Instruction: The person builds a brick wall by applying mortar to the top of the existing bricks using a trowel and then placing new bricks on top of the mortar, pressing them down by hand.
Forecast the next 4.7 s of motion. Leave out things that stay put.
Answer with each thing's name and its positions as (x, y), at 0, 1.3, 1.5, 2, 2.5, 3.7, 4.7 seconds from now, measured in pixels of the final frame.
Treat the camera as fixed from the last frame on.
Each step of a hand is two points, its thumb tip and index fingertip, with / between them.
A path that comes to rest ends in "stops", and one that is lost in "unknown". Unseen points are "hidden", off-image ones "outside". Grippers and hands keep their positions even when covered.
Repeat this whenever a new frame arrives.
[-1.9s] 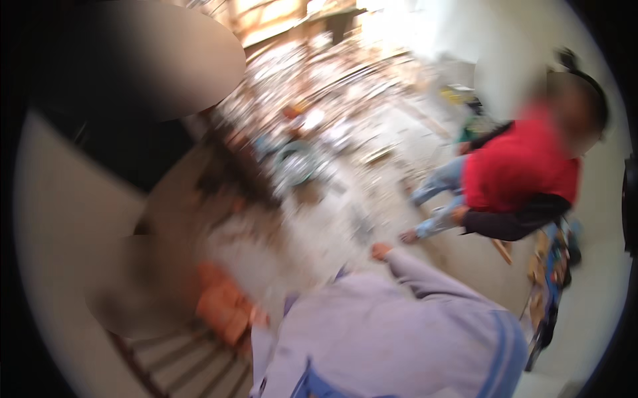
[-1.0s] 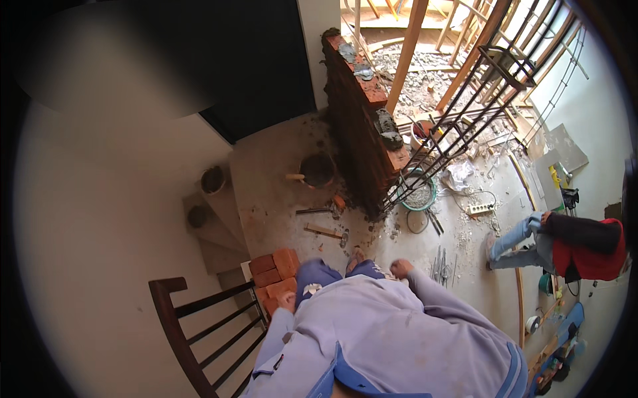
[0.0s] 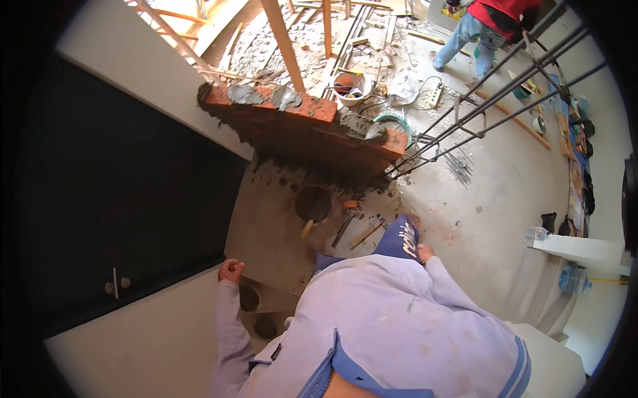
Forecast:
left hand: (244, 263)/(238, 263) (415, 276)/(407, 282) (414, 270)/(408, 279) (385, 263)/(380, 261) (307, 316)/(305, 314) (231, 241)/(235, 231) (231, 237)/(233, 231)
right hand: (416, 249)/(417, 250) (448, 206)/(447, 208) (441, 199)/(441, 202) (441, 198)/(440, 199) (396, 226)/(395, 229) (298, 232)/(304, 236) (305, 228)/(314, 225)

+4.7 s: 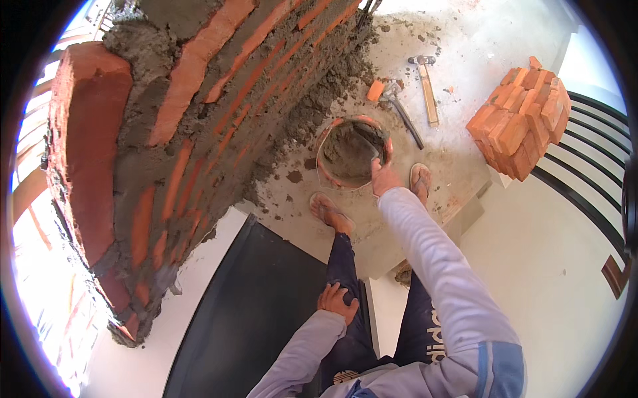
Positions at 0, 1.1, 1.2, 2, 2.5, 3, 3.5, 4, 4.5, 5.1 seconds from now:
steel trowel with wooden handle: (376, 154) (366, 163) (363, 165) hidden outside (398, 141) (361, 174) (366, 168) hidden outside
left hand: (355, 301)/(345, 289) (354, 301)/(344, 290) (354, 302)/(343, 290) (379, 279)/(365, 270) (378, 281)/(364, 269) (368, 291)/(354, 281) (364, 302)/(351, 290) (363, 298)/(351, 286) (370, 278)/(355, 268) (375, 277)/(358, 266)
right hand: (381, 177)/(382, 161) (363, 185)/(368, 178) (366, 189)/(368, 177) unknown

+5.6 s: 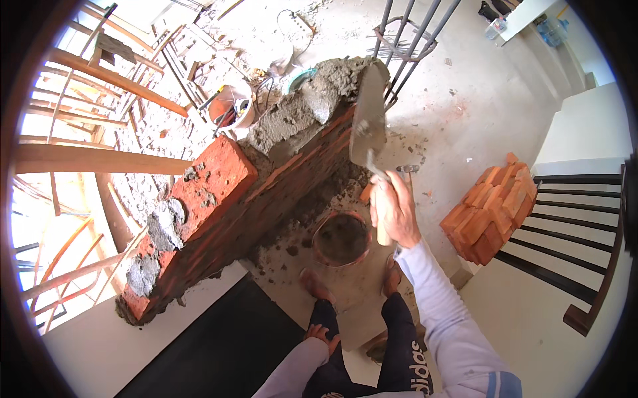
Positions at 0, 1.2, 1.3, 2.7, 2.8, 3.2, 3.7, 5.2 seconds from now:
steel trowel with wooden handle: (370, 134) (495, 248) (495, 246) (422, 245) (424, 244) (436, 264) (518, 244) (421, 161)
whole red brick: hidden (472, 250) (472, 250) (419, 254) (419, 251) (424, 263) (498, 266) (284, 100)
left hand: (338, 341)/(326, 328) (460, 264)/(451, 259) (463, 260)/(453, 256) (373, 322)/(373, 322) (370, 325)/(369, 323) (386, 287)/(380, 286) (471, 273)/(466, 254) (279, 170)/(237, 112)
right hand: (383, 181)/(372, 185) (478, 263)/(481, 260) (478, 261)/(480, 259) (410, 264)/(421, 259) (409, 257)/(420, 254) (431, 271)/(423, 271) (498, 286)/(490, 286) (425, 284)/(444, 232)

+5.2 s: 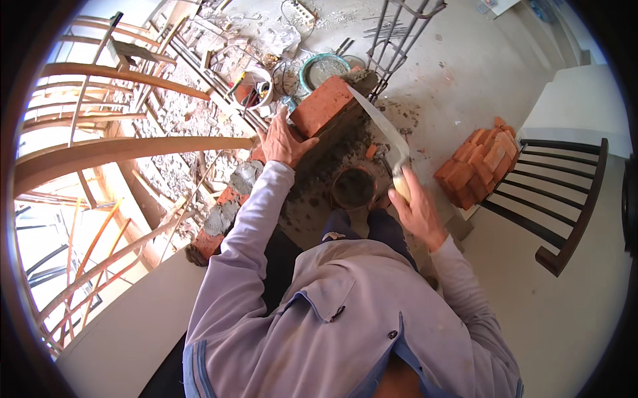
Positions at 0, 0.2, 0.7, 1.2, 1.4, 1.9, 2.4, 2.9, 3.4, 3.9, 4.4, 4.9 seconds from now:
steel trowel with wooden handle: (389, 134) (355, 85) (331, 98) (328, 99) (323, 95) (325, 85) (306, 108) (355, 103) (379, 195) (359, 201) (358, 198) (406, 131)
whole red brick: (320, 106) (317, 109) (319, 105) (317, 106) (315, 107) (309, 114) (321, 106) stops
left hand: (314, 141)/(284, 107) (315, 140)/(291, 110) (317, 139)/(294, 108) (320, 139)/(296, 109) (319, 139)/(295, 111) (317, 147)/(281, 111) (317, 138)/(293, 111) (314, 139)/(288, 108) (350, 272)/(336, 252) (351, 272)/(340, 256) (348, 269)/(340, 253) (347, 258)/(337, 241)
right hand: (395, 192)/(404, 168) (369, 152)/(376, 120) (335, 141)/(342, 115) (341, 140)/(344, 121) (337, 145)/(340, 125) (338, 139)/(342, 117) (320, 153)/(326, 132) (370, 159)/(374, 144) (388, 210)/(388, 208) (360, 209)/(363, 208) (370, 217)/(366, 211) (415, 176)/(414, 157)

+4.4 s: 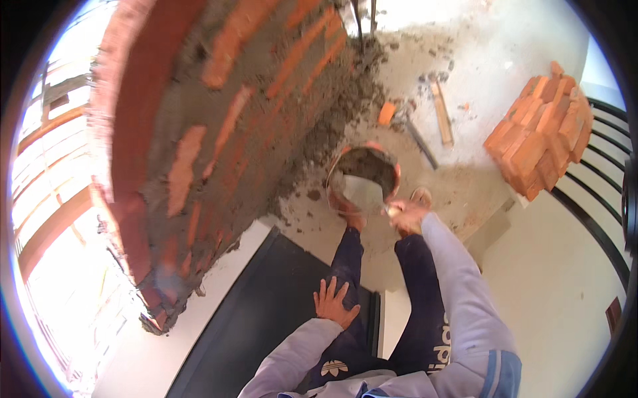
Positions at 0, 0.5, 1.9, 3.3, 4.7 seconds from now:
steel trowel with wooden handle: (369, 197) (461, 85) (423, 239) hidden (593, 167)
small orange brick piece: (386, 113) (386, 113) (386, 113) (453, 279) (277, 10)
left hand: (357, 309)/(345, 285) (355, 293)/(340, 267) (373, 138)/(369, 117) unknown
right hand: (389, 225)/(383, 215) (488, 251)/(492, 190) (413, 265)/(412, 264) unknown

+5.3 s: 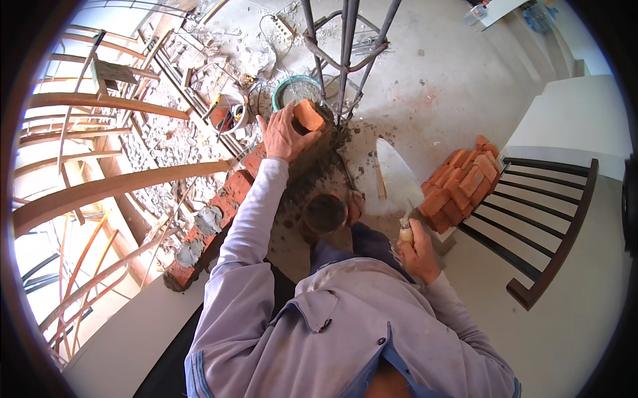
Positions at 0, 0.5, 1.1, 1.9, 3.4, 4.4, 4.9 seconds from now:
steel trowel with wooden handle: (400, 189) (322, 117) (318, 110) (315, 110) (354, 217) (340, 218) (332, 219)
small orange brick piece: (308, 115) (311, 116) (313, 118) (319, 119) (346, 94) hidden hidden
left hand: (317, 133)/(295, 104) (320, 131)/(297, 105) (320, 134)/(295, 105) (321, 136)/(298, 110) (316, 288)/(305, 274) (335, 296)/(327, 287) (329, 297)/(322, 287)
right hand: (400, 240)/(402, 227) (327, 170)/(337, 144) (320, 156)/(329, 135) (323, 157)/(330, 139) (365, 237)/(368, 226) (342, 226)/(345, 227) (332, 228)/(338, 229)

